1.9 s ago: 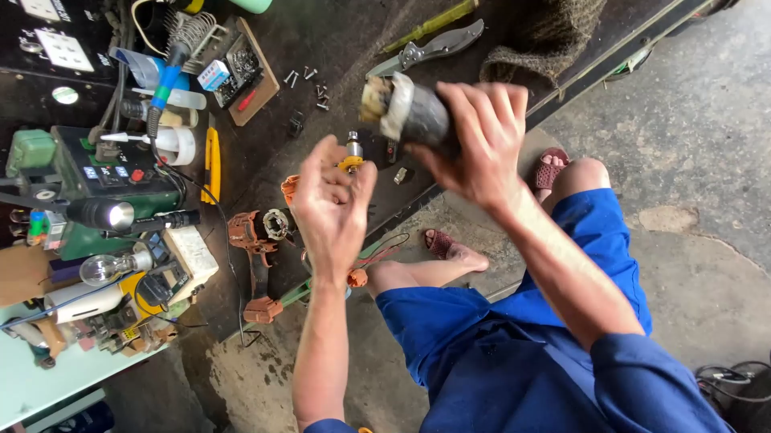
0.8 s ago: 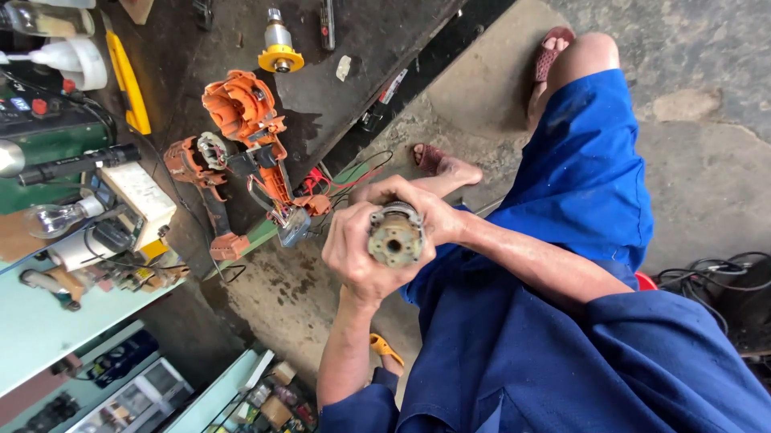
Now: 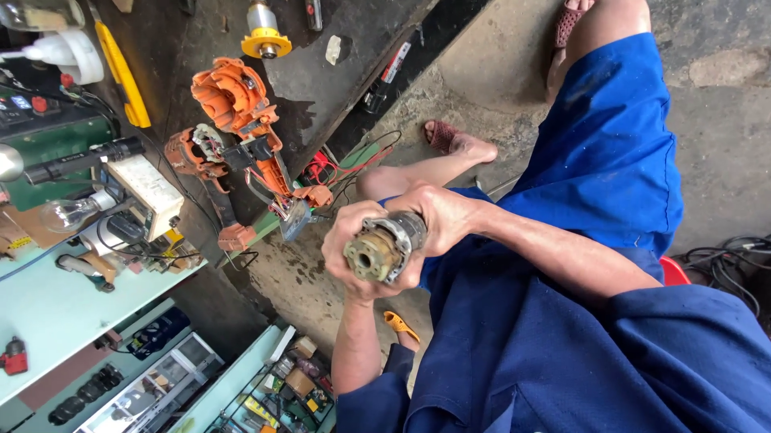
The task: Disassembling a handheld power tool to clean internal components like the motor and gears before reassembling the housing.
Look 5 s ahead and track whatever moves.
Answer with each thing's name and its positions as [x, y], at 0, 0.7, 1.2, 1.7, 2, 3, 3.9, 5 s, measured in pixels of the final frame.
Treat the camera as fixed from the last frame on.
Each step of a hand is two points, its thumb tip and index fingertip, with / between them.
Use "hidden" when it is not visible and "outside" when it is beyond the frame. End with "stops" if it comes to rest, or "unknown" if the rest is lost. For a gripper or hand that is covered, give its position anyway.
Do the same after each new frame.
grey metal gearbox assembly: [383, 247] [409, 242] [412, 242] [348, 230] [351, 222] [372, 215] [391, 230] [406, 243]
motor rotor with yellow fan: [264, 32] [264, 32] [264, 32] [264, 32] [264, 32] [243, 95] [413, 226] [433, 235]
left hand: [422, 255]/[380, 217] [414, 221]/[399, 216] [420, 222]/[401, 213] [384, 223]/[350, 203] [383, 210]/[342, 202] [393, 204]/[355, 197] [409, 220]/[381, 206] [418, 249]/[389, 226]
right hand: [405, 264]/[400, 236] [401, 258]/[370, 230] [397, 258]/[369, 230] [392, 240]/[373, 196] [280, 108]/[279, 99] [273, 87]/[244, 120] [414, 222]/[414, 221] [428, 247]/[413, 224]

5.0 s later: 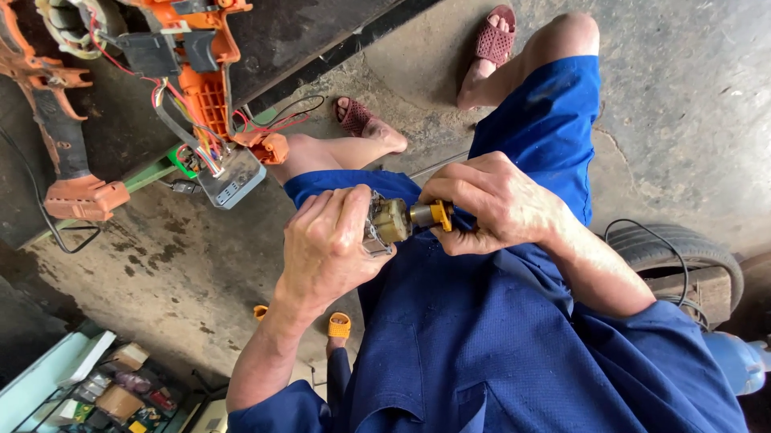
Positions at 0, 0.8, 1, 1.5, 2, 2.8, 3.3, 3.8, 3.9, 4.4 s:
grey metal gearbox assembly: [381, 223] [388, 222] [387, 222] [374, 217] [375, 218] [362, 203] [376, 204] [388, 199] [391, 199] [386, 221]
motor rotor with yellow fan: [431, 215] [432, 215] [431, 216] [415, 207] [414, 208] [371, 150] [377, 134] [384, 127] [389, 133] [395, 167]
left hand: [391, 231]/[366, 200] [391, 223]/[373, 196] [399, 222]/[374, 196] [388, 221]/[358, 195] [384, 233]/[361, 198] [384, 220]/[385, 207] [396, 201]/[399, 206] [403, 190]/[411, 193] [408, 197]/[415, 195] [402, 229]/[402, 228]
right hand: [429, 228]/[419, 200] [430, 229]/[428, 206] [428, 229]/[427, 208] [433, 221]/[417, 197] [446, 253]/[419, 185] [524, 92]/[446, 108] [483, 97]/[430, 110] [464, 105]/[422, 99] [452, 87]/[405, 96] [438, 162]/[415, 128]

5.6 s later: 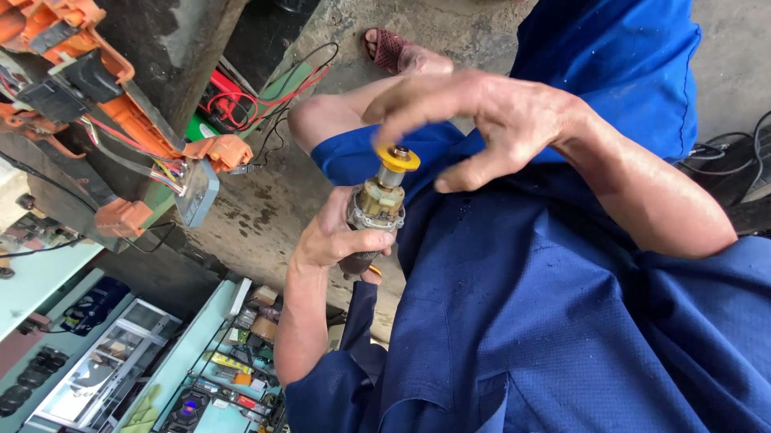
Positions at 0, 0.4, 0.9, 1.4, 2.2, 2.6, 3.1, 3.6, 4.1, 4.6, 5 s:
grey metal gearbox assembly: [373, 220] [374, 220] [375, 220] [377, 219] [377, 216] [375, 212] [378, 199] [390, 191] [377, 190] [378, 200] [383, 205]
motor rotor with yellow fan: [394, 166] [395, 167] [395, 169] [394, 166] [389, 150] [385, 146] [383, 137] [416, 142] [397, 145] [403, 157] [401, 181]
left hand: [392, 239]/[393, 223] [392, 240]/[387, 224] [395, 242]/[391, 219] [395, 240]/[393, 226] [389, 224]/[403, 217] [387, 222]/[402, 212] [400, 207]/[394, 189] [415, 207]/[387, 176] [403, 210]/[381, 183] [402, 222]/[382, 186] [401, 231]/[374, 193]
right hand: [426, 188]/[378, 142] [434, 196]/[386, 159] [422, 187]/[381, 136] [416, 192]/[372, 141] [433, 118]/[378, 116] [603, 88]/[412, 115] [532, 55]/[414, 119] [484, 89]/[408, 121] [449, 108]/[381, 113] [412, 180]/[374, 138] [402, 201]/[369, 176]

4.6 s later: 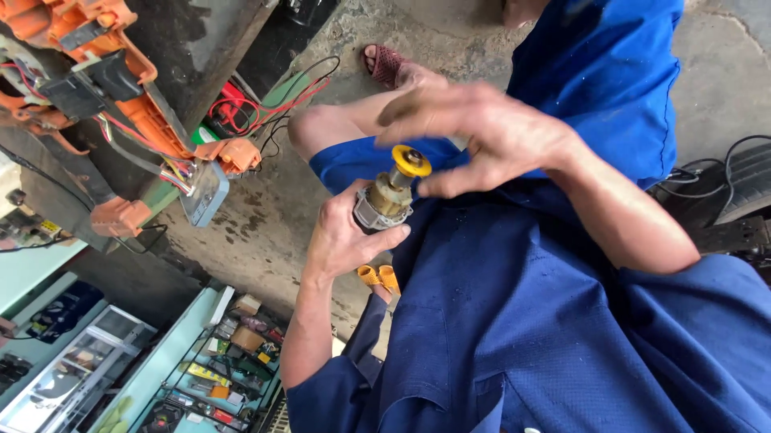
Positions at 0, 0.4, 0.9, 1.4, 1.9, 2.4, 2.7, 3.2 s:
grey metal gearbox assembly: [381, 207] [385, 211] [287, 262] hidden hidden hidden hidden hidden
motor rotor with yellow fan: [407, 166] [410, 188] outside [533, 90] [528, 61] [557, 34] [566, 21] outside
left hand: [404, 229]/[385, 193] [403, 238]/[378, 200] [323, 285]/[298, 251] unknown
right hand: [421, 187]/[387, 145] [411, 207]/[380, 181] [769, 32]/outside [548, 97]/[535, 50] [537, 69]/[537, 9] [582, 31]/outside [581, 31]/outside outside

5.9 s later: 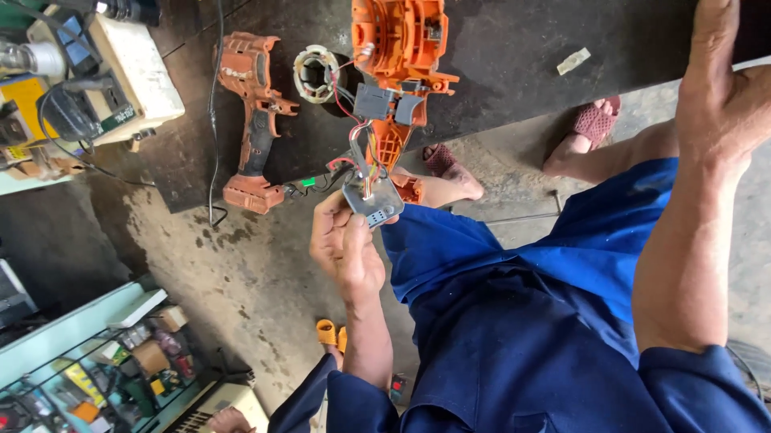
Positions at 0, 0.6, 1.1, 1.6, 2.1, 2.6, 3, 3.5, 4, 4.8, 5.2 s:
bright orange tool housing half: [400, 60] [400, 60] [400, 60] [400, 60] [415, 47] [436, 32] [447, 34] [458, 28] [450, 26] stops
grey wired control module: [372, 201] [389, 193] [396, 198] [403, 194] [406, 193] [411, 179] [436, 168] [429, 173] [446, 168] [454, 171] [457, 172]
black trigger switch: [385, 105] [385, 105] [385, 105] [385, 105] [385, 110] [396, 96] [385, 113] [385, 109] [405, 132] [403, 119] [405, 113]
left hand: [360, 218]/[355, 191] [382, 228]/[349, 193] [386, 222]/[357, 192] [386, 226]/[360, 196] [389, 225]/[363, 195] [363, 120]/[355, 107] [351, 132]/[354, 142] [357, 134]/[358, 139] [390, 153]/[382, 146] [360, 142]/[365, 152] [385, 171]/[374, 158]
right hand: [712, 5]/[720, 100] [436, 218]/[440, 211] [390, 197]/[395, 174] [394, 197]/[397, 179] [397, 200]/[396, 186] [411, 188]/[405, 183] [419, 181]/[406, 179] [411, 210]/[414, 158] [402, 150]/[424, 100] [405, 132]/[422, 91] [408, 124]/[426, 85]

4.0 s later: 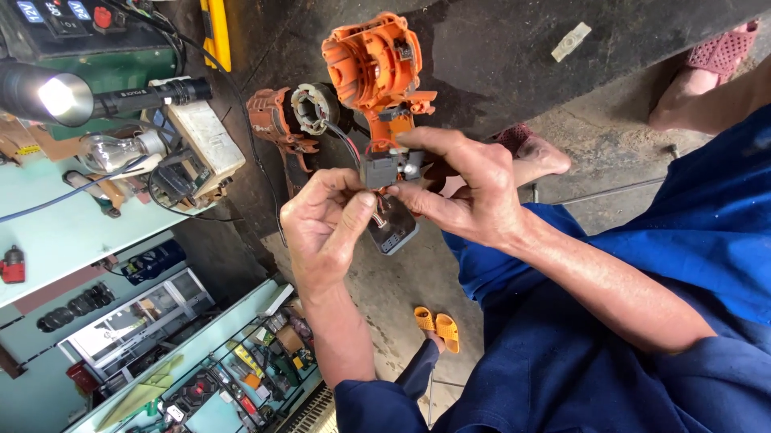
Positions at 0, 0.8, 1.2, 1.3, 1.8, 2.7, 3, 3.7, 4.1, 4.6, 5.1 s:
grey wired control module: [390, 226] [397, 228] [399, 228] [399, 228] [399, 228] [400, 238] [402, 233] [407, 234] [406, 234] [401, 235] [397, 239]
black trigger switch: [389, 168] [383, 158] [384, 152] [383, 153] [380, 151] [387, 177] [384, 191] [393, 196] [390, 195] [385, 182] [387, 177]
left hand: [377, 192]/[371, 186] [351, 186]/[363, 190] [380, 206]/[372, 194] [379, 201]/[370, 192] [369, 197]/[362, 189] [396, 194]/[364, 161] [391, 199]/[372, 185] [399, 195]/[377, 192] [397, 197]/[377, 191] [394, 186]/[377, 173] [393, 184]/[374, 169]
right hand: [394, 184]/[403, 133] [393, 167]/[397, 127] [392, 160]/[400, 120] [393, 158]/[400, 120] [388, 158]/[397, 118] [403, 181]/[418, 160] [409, 191]/[409, 168] [412, 187]/[412, 185] [413, 180]/[406, 163] [415, 167]/[407, 154] [413, 169]/[410, 161]

